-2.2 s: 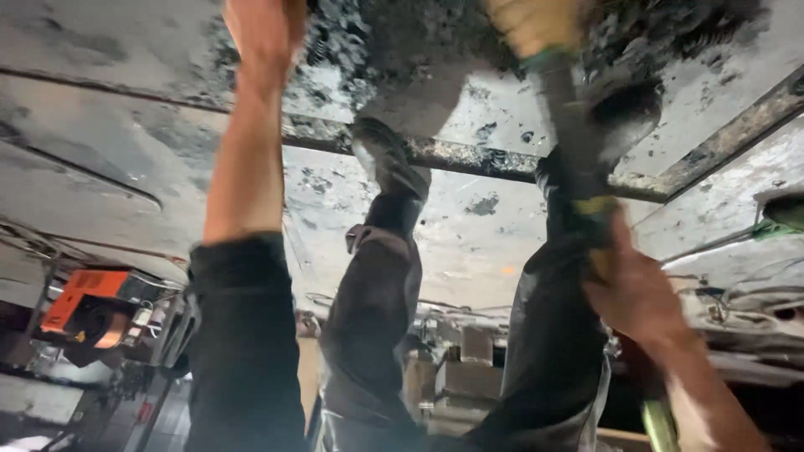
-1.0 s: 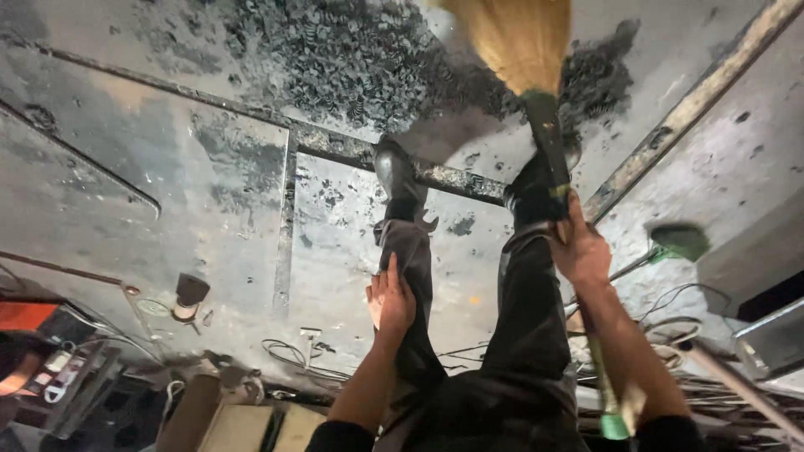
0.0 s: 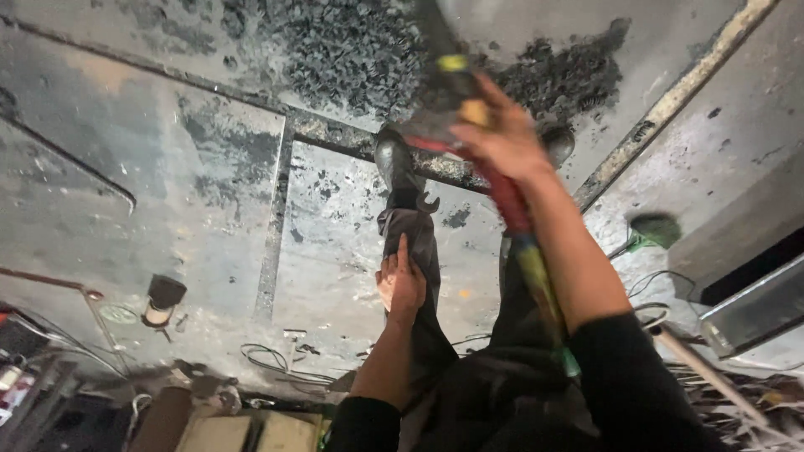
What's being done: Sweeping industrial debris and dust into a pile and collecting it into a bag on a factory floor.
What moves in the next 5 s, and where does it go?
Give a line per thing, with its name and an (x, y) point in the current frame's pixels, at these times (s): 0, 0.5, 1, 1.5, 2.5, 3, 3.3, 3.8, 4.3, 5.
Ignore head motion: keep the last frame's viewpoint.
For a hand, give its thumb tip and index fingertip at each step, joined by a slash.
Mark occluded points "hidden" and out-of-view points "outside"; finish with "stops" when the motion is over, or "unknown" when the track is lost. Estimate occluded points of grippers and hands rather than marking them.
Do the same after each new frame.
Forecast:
straw broom with multicolored handle: (465, 94) (351, 55) (408, 1) (299, 32) (627, 243) (455, 192) (542, 275) (271, 134) (148, 27) outside
open-ended metal wrench: (412, 229) (412, 232) (403, 225) (404, 225) (415, 229) (415, 243) (403, 243) (348, 238) (305, 190) (348, 105)
left hand: (412, 264)/(399, 233) (409, 266)/(397, 235) (406, 265)/(392, 234) (404, 261)/(391, 230) (405, 260)/(404, 235) (418, 264)/(411, 242) (406, 271)/(391, 248) (360, 259)/(339, 240) (327, 221)/(309, 210) (369, 124)/(364, 130)
right hand: (452, 128)/(477, 65) (352, 95)/(361, 32) outside (353, 99)/(328, 22) (594, 287)/(610, 267) (465, 259)/(473, 205) (531, 320)/(537, 299) (275, 186)/(291, 163) (90, 2)/outside outside

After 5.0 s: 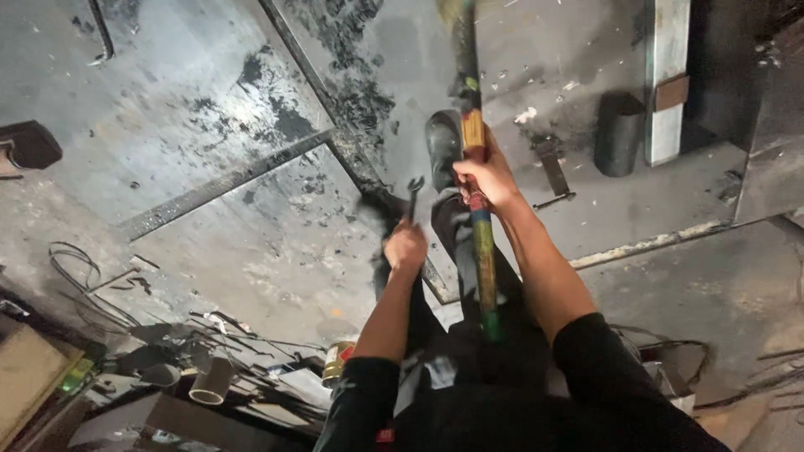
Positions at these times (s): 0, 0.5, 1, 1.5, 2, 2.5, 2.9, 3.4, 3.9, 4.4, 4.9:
straw broom with multicolored handle: (471, 119) (535, 90) (460, 276) (406, 210) (443, 275) (416, 225) (391, 168) (341, 232) (302, 201) (227, 201) (95, 11)
open-ended metal wrench: (412, 207) (467, 178) (459, 280) hidden hidden hidden hidden hidden hidden hidden hidden
left hand: (419, 229)/(409, 226) (461, 204)/(458, 206) (467, 297)/(469, 302) (543, 324)/(552, 321) (539, 337)/(546, 328) (527, 333)/(529, 324) (503, 319)/(497, 314) (455, 305)/(446, 303) (401, 308)/(400, 300) (398, 295)/(395, 283) (359, 279)/(351, 268)
right hand: (462, 178)/(479, 136) (531, 141)/(540, 108) (496, 309)/(481, 263) (443, 247)/(432, 217) (470, 293)/(461, 268) (447, 246)/(438, 222) (418, 188)/(409, 162) (370, 250)/(352, 219) (333, 221)/(325, 199) (251, 218)/(243, 184) (121, 57)/(129, 40)

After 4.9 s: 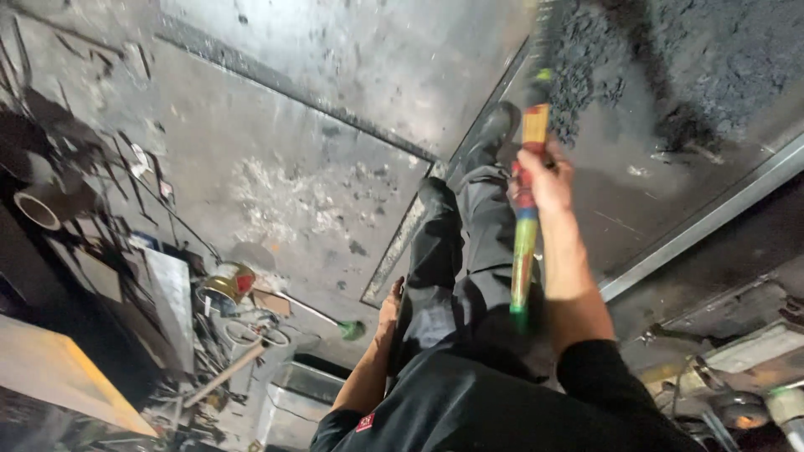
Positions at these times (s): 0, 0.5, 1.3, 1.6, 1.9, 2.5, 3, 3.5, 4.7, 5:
straw broom with multicolored handle: (538, 110) (593, 13) (550, 113) (482, 241) (518, 130) (534, 131) outside (561, 168) (665, 95) (690, 78)
left hand: (407, 290)/(400, 274) (375, 209)/(359, 196) (308, 88)/(304, 75) (321, 79)/(324, 59) (340, 50)/(347, 27) outside outside outside outside outside
right hand: (521, 144)/(528, 133) (553, 53)/(570, 31) (524, 151)/(540, 143) (453, 246)/(471, 249) (496, 121)/(497, 124) (484, 135)/(514, 144) outside (539, 154)/(542, 165) unknown

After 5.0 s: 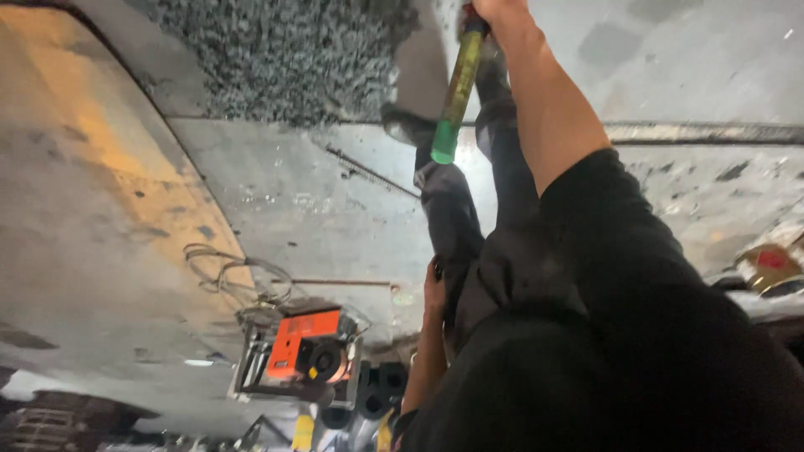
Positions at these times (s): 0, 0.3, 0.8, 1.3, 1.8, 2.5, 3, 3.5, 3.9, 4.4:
straw broom with multicolored handle: (475, 25) (459, 55) (547, 59) outside outside (262, 151) (325, 124) (352, 154) (273, 172) (262, 103)
left hand: (449, 270)/(438, 255) (436, 273)/(426, 261) (429, 257)/(419, 246) (472, 236)/(451, 228) (479, 214)/(452, 220) (425, 200)/(408, 213) (421, 209)/(406, 215) (425, 210)/(410, 216) (417, 207)/(401, 211) (408, 208)/(396, 212)
right hand: (479, 7)/outside (451, 102)/(466, 69) (538, 119)/(567, 60) (507, 33)/outside outside (278, 158)/(273, 146) (353, 155)/(350, 121) (379, 178)/(374, 141) (299, 191)/(294, 162) (287, 123)/(289, 112)

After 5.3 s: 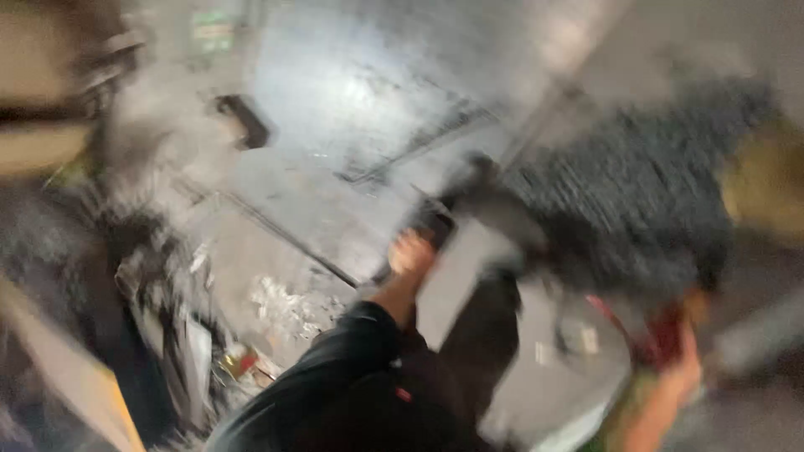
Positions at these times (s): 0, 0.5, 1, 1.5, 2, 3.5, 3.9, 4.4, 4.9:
straw broom with multicolored handle: (691, 308) (787, 353) (666, 435) (555, 407) (794, 119) outside stops
left hand: (424, 243)/(413, 235) (434, 254)/(424, 229) (437, 249)/(429, 223) (422, 212)/(417, 180) (574, 116)/(556, 153) unknown
right hand: (671, 324)/(662, 314) (737, 369)/(783, 363) (613, 451)/outside (516, 423)/(542, 419) (731, 165)/(724, 138) unknown

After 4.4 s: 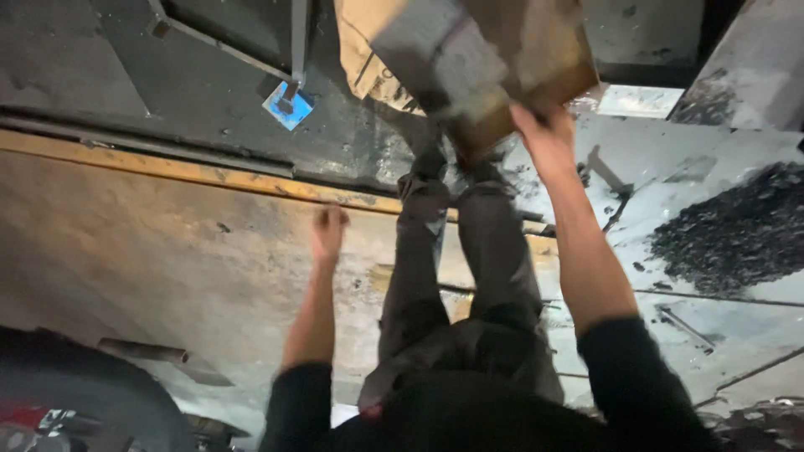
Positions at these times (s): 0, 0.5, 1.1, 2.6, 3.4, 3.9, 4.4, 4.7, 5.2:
metal dustpan: (487, 63) (654, 247) (527, 372) outside outside outside outside outside outside
brown paper sack with white liner: (374, 53) (418, 54) (471, 55) (618, 360) (654, 414) outside outside outside outside
right hand: (514, 114)/(515, 119) (637, 308)/(630, 314) (523, 405)/(518, 400) outside outside outside outside outside outside

